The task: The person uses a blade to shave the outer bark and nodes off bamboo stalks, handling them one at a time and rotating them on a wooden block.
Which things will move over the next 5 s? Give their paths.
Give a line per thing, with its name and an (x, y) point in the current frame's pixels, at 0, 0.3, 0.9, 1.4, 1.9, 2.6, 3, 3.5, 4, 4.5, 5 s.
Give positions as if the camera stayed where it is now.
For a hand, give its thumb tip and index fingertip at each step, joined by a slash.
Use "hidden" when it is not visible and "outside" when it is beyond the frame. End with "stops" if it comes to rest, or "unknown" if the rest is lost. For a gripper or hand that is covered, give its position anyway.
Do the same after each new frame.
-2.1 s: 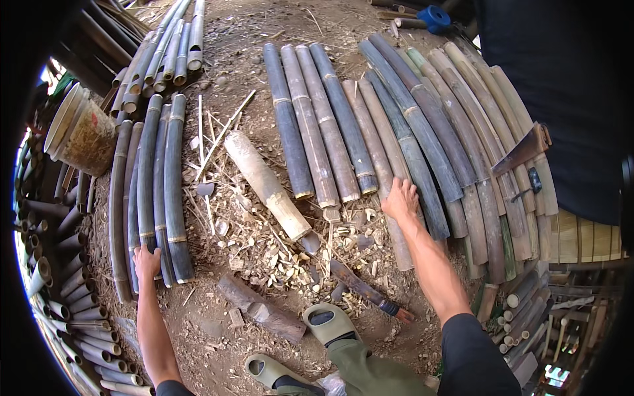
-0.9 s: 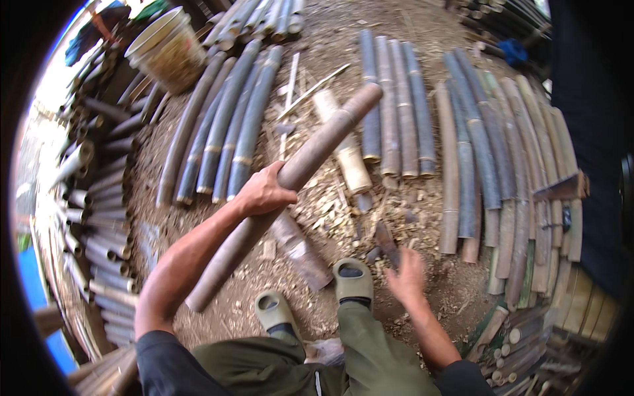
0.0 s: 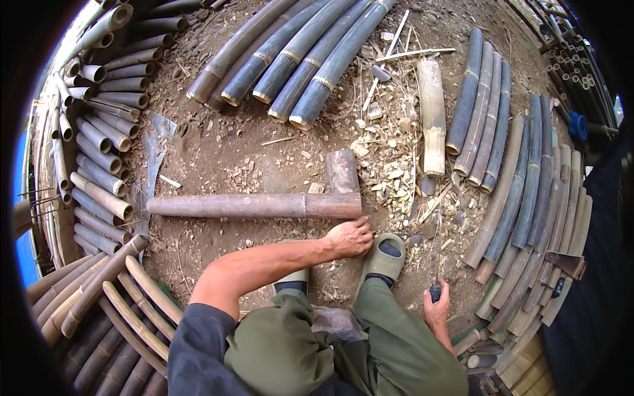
brown bamboo stalk: (256, 206) (256, 206) (257, 193) (256, 195) (259, 194) (257, 193) (258, 193) (256, 194) (256, 194) (255, 195) (255, 189)
machete with dark handle: (438, 252) (421, 235) (363, 211) (341, 191) (344, 201) (368, 212) (371, 217) (342, 179) (349, 204) (350, 199) (364, 208)
left hand: (359, 248)/(368, 239) (342, 257)/(361, 246) (270, 214)/(279, 186) (270, 216)/(275, 194) (271, 213)/(278, 192) (274, 207)/(275, 187) (274, 203)/(277, 186) (268, 216)/(281, 193) (271, 209)/(282, 193) (273, 207)/(279, 189) (267, 211)/(284, 188)
right hand: (427, 292)/(437, 280) (423, 282)/(432, 269) (384, 246)/(392, 232) (366, 234)/(377, 223) (371, 238)/(381, 229) (373, 232)/(381, 221) (380, 235)/(389, 228) (371, 242)/(380, 223) (376, 239)/(385, 230) (373, 238)/(385, 230) (383, 241)/(392, 232)

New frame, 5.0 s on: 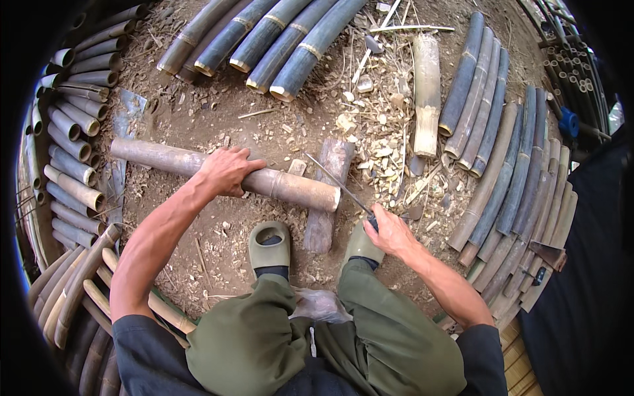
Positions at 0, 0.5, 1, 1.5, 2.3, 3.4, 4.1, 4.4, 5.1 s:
machete with dark handle: (346, 190) (343, 187) (334, 152) (350, 194) (324, 160) (340, 149) (335, 156) (347, 188) (353, 173)
left hand: (240, 194)/(258, 167) (239, 177)/(247, 161) (242, 176)/(251, 163) (253, 168)/(258, 157) (245, 187)/(257, 163) (251, 181)/(260, 165) (257, 175)/(262, 165) (256, 191)/(269, 161) (253, 188)/(265, 170)
right hand: (365, 223)/(374, 214) (361, 219)/(369, 208) (352, 221)/(363, 208) (359, 214)/(367, 205) (356, 222)/(364, 205) (356, 220)/(368, 208) (358, 221)/(366, 206) (364, 223)/(373, 217) (366, 227)/(374, 213)

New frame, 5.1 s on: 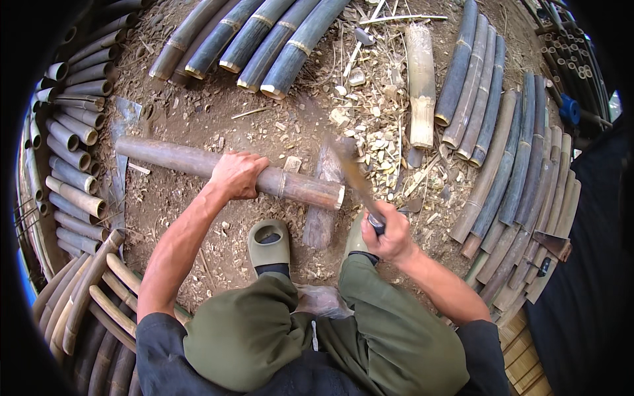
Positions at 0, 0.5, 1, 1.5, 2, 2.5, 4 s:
brown bamboo stalk: (231, 170) (226, 170) (222, 169) (190, 161) (226, 193) stops
machete with dark handle: (347, 166) (341, 180) (378, 166) (371, 174) (346, 201) (330, 197) (328, 197)
left hand: (250, 186)/(261, 168) (254, 175)/(260, 162) (222, 178)/(232, 154) (121, 106)/(129, 112) (203, 161)/(170, 149) (258, 218)/(258, 197) (260, 214)/(265, 190)
right hand: (362, 220)/(370, 206) (363, 217)/(371, 208) (387, 216)/(392, 212) (396, 199)/(405, 190) (368, 245)/(376, 229) (354, 231)/(363, 220) (350, 226)/(359, 216)

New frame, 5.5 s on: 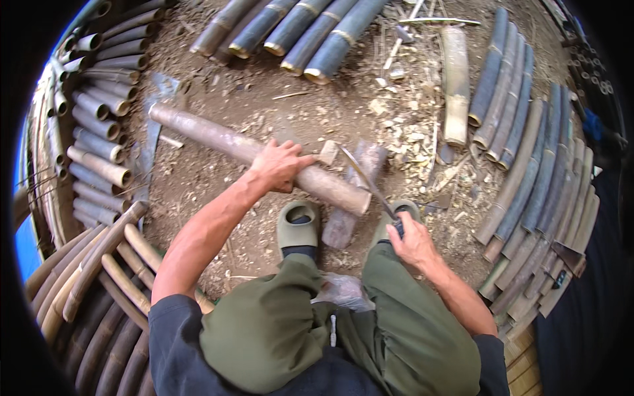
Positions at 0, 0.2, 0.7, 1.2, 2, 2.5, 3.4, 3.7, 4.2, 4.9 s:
machete with dark handle: (371, 185) (370, 186) (366, 153) (373, 187) (372, 187) (380, 196) (367, 177) (366, 177) (371, 185) (370, 149)
left hand: (287, 184)/(306, 162) (285, 182)/(294, 162) (284, 175)/(298, 157) (290, 173)/(303, 157) (293, 173)/(304, 152) (290, 183)/(297, 164) (295, 170)/(302, 159) (300, 162)/(304, 153) (288, 185)/(301, 158) (287, 175)/(295, 161)
right hand: (389, 229)/(398, 217) (390, 224)/(399, 211) (385, 222)/(394, 208) (387, 223)/(396, 214) (388, 223)/(396, 219) (390, 222)/(397, 212) (388, 219)/(396, 209) (386, 214)/(395, 205) (388, 221)/(397, 212) (387, 223)/(395, 209)

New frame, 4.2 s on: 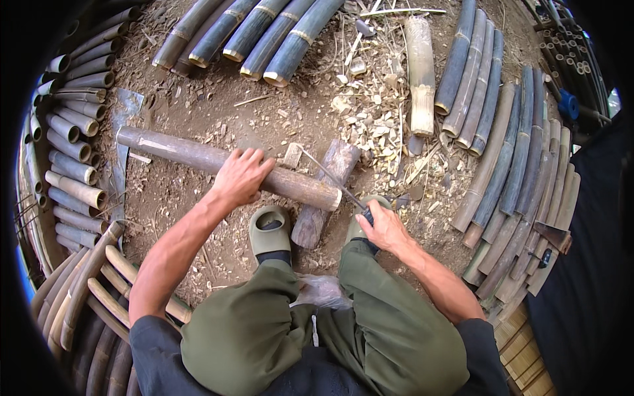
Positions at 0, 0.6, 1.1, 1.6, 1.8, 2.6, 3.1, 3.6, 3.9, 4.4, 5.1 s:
brown bamboo stalk: (230, 166) (228, 167) (232, 165) (227, 167) (230, 166) (230, 168) (226, 170) (235, 156) (272, 172) (310, 224) (326, 184)
machete with dark handle: (338, 184) (331, 149) (350, 197) (340, 182) (347, 178) (345, 184) (340, 174) (460, 213) (478, 206) (419, 227) (329, 205)
left hand: (255, 192)/(265, 164) (253, 182)/(260, 167) (261, 176)/(267, 162) (261, 184)/(267, 163) (259, 190)/(268, 161) (258, 177)/(264, 164) (263, 179)/(267, 164) (188, 183)/(185, 149) (291, 180)/(281, 150) (267, 284)/(315, 287) (283, 267)/(325, 266)
right hand: (358, 219)/(367, 208) (355, 222)/(362, 207) (359, 216)/(368, 205) (362, 217)/(369, 210) (365, 216)/(372, 205) (363, 214)/(371, 206) (362, 214)/(369, 205) (442, 247)/(440, 250) (451, 247)/(453, 242) (417, 250)/(427, 234) (359, 234)/(368, 235)

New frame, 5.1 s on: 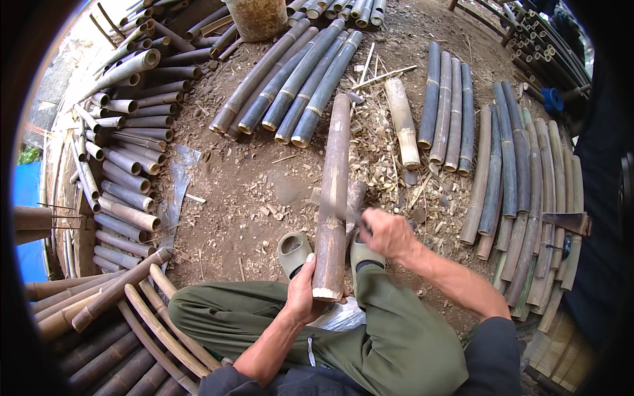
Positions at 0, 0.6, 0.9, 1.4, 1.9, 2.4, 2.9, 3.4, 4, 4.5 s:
machete with dark handle: (339, 211) (323, 206) (309, 241) (303, 239) (307, 228) (306, 229) (319, 206) (325, 199) (300, 275) (299, 269)
left hand: (306, 255)/(340, 259) (297, 247)/(335, 257) (295, 247)/(333, 257) (292, 243)/(335, 255) (292, 244)/(338, 259) (290, 242)/(332, 253) (300, 239)/(340, 252) (294, 238)/(339, 253) (296, 242)/(339, 255) (296, 242)/(338, 255)
right hand: (364, 233)/(370, 231) (356, 236)/(363, 235) (354, 241)/(361, 241) (357, 247)/(361, 246) (357, 245)/(363, 241) (355, 243)/(361, 238) (358, 236)/(365, 235) (360, 239)/(364, 236) (357, 251)/(361, 243) (357, 248)/(360, 244)

